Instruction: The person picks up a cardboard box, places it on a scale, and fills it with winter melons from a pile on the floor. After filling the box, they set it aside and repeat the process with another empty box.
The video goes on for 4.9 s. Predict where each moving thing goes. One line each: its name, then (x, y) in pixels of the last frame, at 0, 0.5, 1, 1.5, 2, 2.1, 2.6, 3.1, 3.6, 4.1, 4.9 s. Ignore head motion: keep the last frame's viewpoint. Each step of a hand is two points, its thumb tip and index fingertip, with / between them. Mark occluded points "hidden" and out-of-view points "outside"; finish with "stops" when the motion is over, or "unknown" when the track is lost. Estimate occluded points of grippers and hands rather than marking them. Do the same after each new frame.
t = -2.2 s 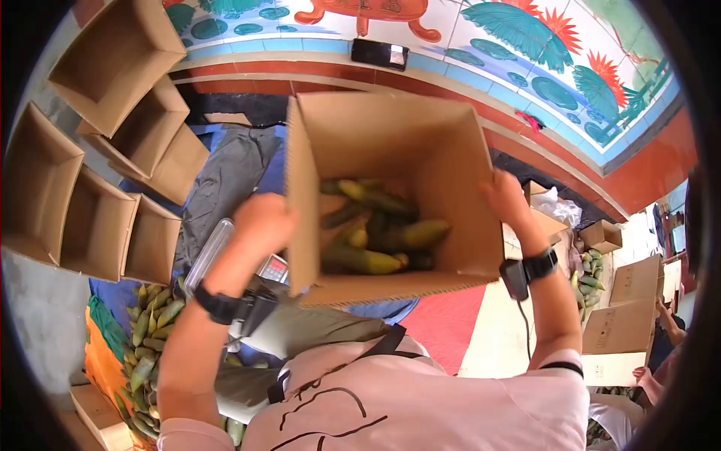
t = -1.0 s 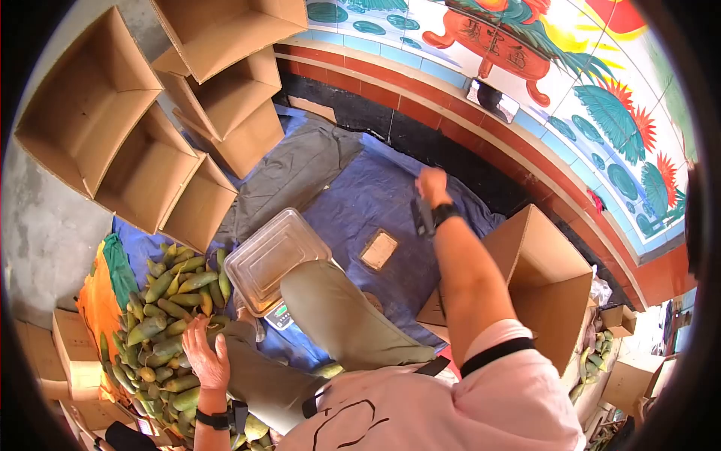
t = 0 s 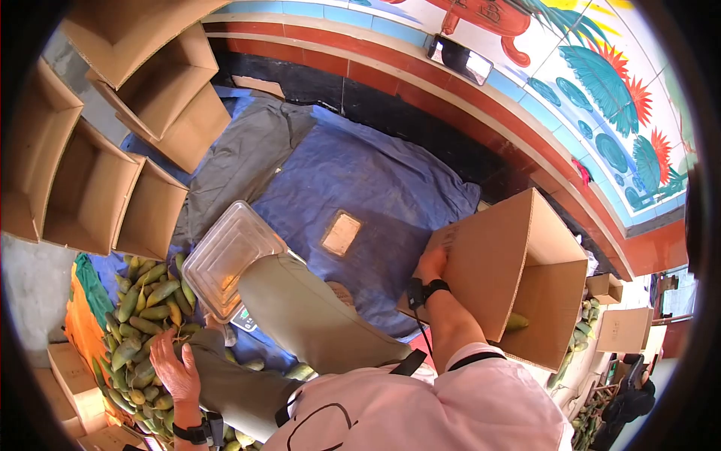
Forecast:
cardboard box with green vegetables: (507, 276) (538, 322) (552, 332) (570, 334) hidden hidden hidden hidden hidden hidden hidden
open cardboard box: (36, 152) (36, 152) (36, 152) (36, 152) (36, 152) (36, 152) (36, 152) (25, 139) hidden hidden (95, 259)
left hand: (186, 343)/(170, 333) (187, 338)/(173, 329) (185, 345)/(169, 336) (182, 365)/(163, 357) (184, 378)/(165, 369) (185, 378)/(166, 370) (183, 384)/(165, 375) (175, 391)/(162, 383) (160, 392)/(139, 383) (68, 379)/(76, 345) (165, 382)/(169, 353)
right hand: (430, 253)/(435, 250) (486, 298)/(485, 299) (496, 294)/(499, 292) (400, 202)/(396, 200) (235, 217)/(230, 215) (210, 216)/(206, 215) (61, 230)/(69, 219) (23, 231)/(26, 219) (36, 306)/(37, 296) unknown

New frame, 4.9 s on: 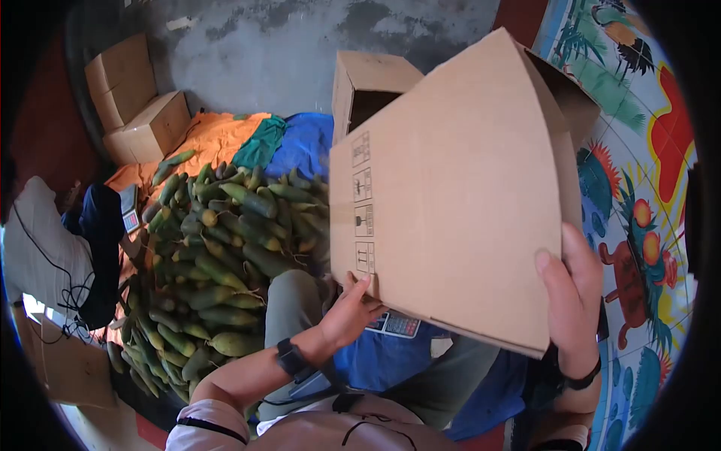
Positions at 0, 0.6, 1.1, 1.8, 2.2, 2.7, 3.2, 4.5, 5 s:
open cardboard box: (456, 197) (437, 222) (423, 215) (439, 220) (433, 217) (425, 218) stops
dark green vegetable with thin root: (210, 298) (210, 298) (210, 298) (210, 298) (210, 298) (210, 298) (209, 295) (340, 320) (413, 368)
left hand: (364, 275)/(369, 267) (370, 265)/(377, 281) (352, 254)/(360, 272) (354, 250)/(357, 260) (354, 251)/(356, 261) (249, 259)/(250, 259) (249, 296)/(245, 281) (325, 286)/(338, 314) (455, 338)/(465, 325)
right hand: (540, 243)/(532, 227) (450, 197)/(449, 198) (412, 217)/(412, 217) (462, 263)/(472, 254) (462, 261)/(469, 247) (476, 265)/(480, 241) (465, 317)/(466, 306) (445, 340)/(452, 321) (449, 338)/(451, 340)

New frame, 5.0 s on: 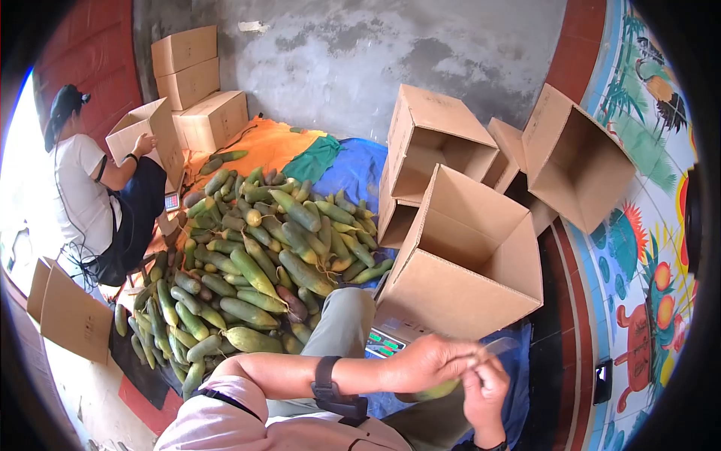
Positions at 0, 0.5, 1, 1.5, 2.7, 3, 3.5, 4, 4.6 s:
dark green vegetable with thin root: (428, 388) (540, 259) (506, 224) (460, 274) hidden hidden hidden hidden hidden
left hand: (472, 366)/(483, 355) (443, 286)/(447, 259) (442, 284)/(448, 262) (441, 288)/(448, 265) (281, 304)/(277, 288) (273, 329)/(268, 316) (288, 317)/(288, 316) (271, 307)/(264, 294) (265, 302)/(265, 297)
right hand: (465, 368)/(466, 370) (590, 226)/(583, 231) (547, 201)/(543, 208) (478, 270)/(476, 277) (493, 312)/(502, 287) (501, 352)/(507, 337) (492, 365)/(497, 353) (493, 366)/(497, 356) (495, 370)/(499, 362)

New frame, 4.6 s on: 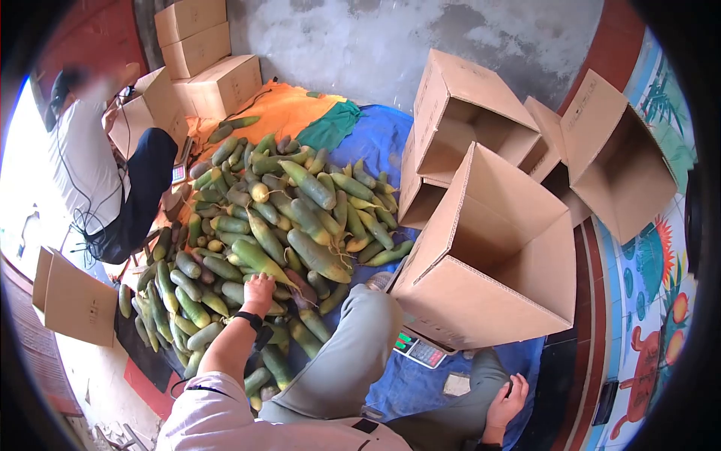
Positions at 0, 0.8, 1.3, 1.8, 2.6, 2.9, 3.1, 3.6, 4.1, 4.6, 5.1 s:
long light green vegetable: (268, 289) (348, 315) (514, 327) (536, 288) hidden hidden hidden hidden hidden hidden hidden
plump pale green vegetable: (250, 326) (250, 326) (250, 326) (250, 326) (250, 326) (250, 326) (257, 330) (262, 333) (274, 331) (291, 339) (291, 337)
left hand: (270, 288)/(270, 282) (314, 280)/(321, 265) (441, 338)/(444, 284) (445, 312)/(465, 271) (395, 314)/(406, 277) (276, 323)/(272, 306) (243, 337)/(236, 313) (254, 349)/(241, 319) (266, 335)/(250, 339) (265, 344)/(261, 344) (265, 360)/(264, 361)
right hand: (509, 386)/(514, 378) (488, 385)/(498, 368) (523, 370)/(551, 340) (540, 296)/(545, 278) (532, 330)/(544, 306) (532, 359)/(542, 344) (516, 371)/(523, 359) (503, 377)/(511, 364) (504, 378)/(509, 368) (503, 381)/(507, 372) (501, 381)/(504, 374)

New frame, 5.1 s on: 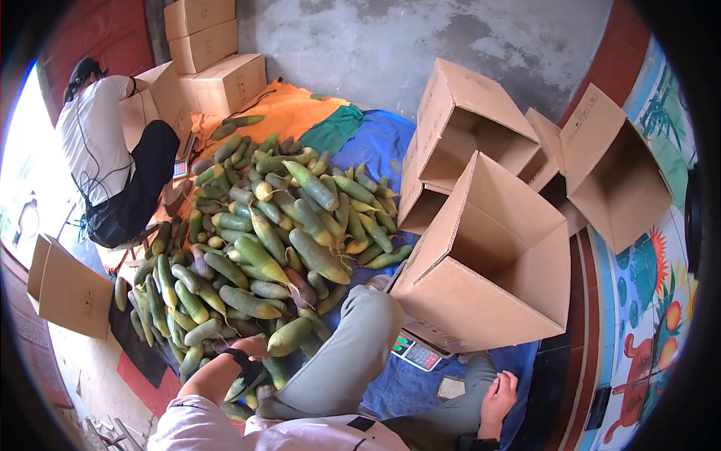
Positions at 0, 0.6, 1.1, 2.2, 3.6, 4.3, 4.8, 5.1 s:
plump pale green vegetable: (290, 336) (282, 335) (373, 408) (560, 280) hidden hidden hidden hidden
left hand: (262, 358)/(261, 359) (270, 324)/(274, 331) (308, 259)/(313, 275) (465, 307)/(480, 265) (428, 307)/(453, 265) (255, 316)/(252, 298) (297, 312)/(297, 293) (293, 299)/(294, 290)
right hand: (497, 382)/(500, 376) (496, 383)/(498, 378) (483, 373)/(485, 366) (557, 319)/(586, 279) (508, 333)/(517, 314) (526, 378)/(542, 363) (503, 390)/(514, 376) (502, 388)/(515, 377)

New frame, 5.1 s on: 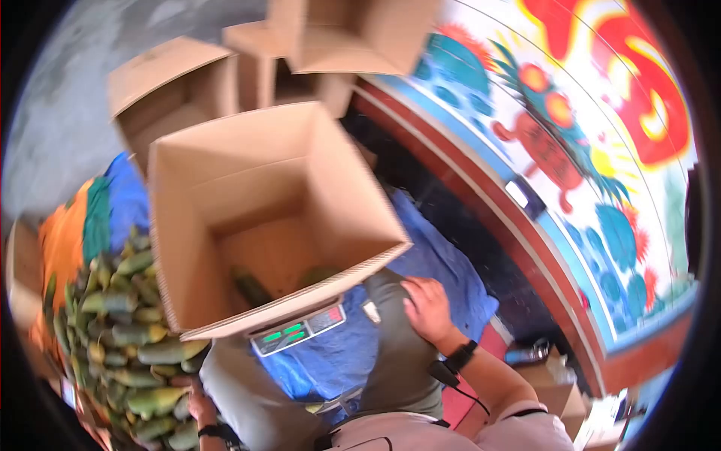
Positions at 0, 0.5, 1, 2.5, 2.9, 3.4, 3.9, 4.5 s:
open cardboard box: (270, 214) (270, 214) (270, 214) (270, 214) (265, 214) (253, 230) (258, 222) (259, 233)
tapered green vegetable with yellow tip: (155, 400) hidden hidden (341, 230) (338, 191) (347, 209) hidden hidden
left hand: (203, 394)/(195, 385) (207, 403)/(204, 403) (158, 423)/(167, 431) outside/(107, 417) (255, 355)/(214, 318) (254, 351)/(215, 315) (243, 371)/(195, 345) (206, 436)/(186, 425)
right hand: (408, 301)/(407, 283) (407, 302)/(412, 286) (410, 303)/(412, 290) (381, 383)/(389, 311) (356, 254)/(346, 200) (326, 244)/(313, 234) (334, 281)/(323, 261) (411, 291)/(412, 270)

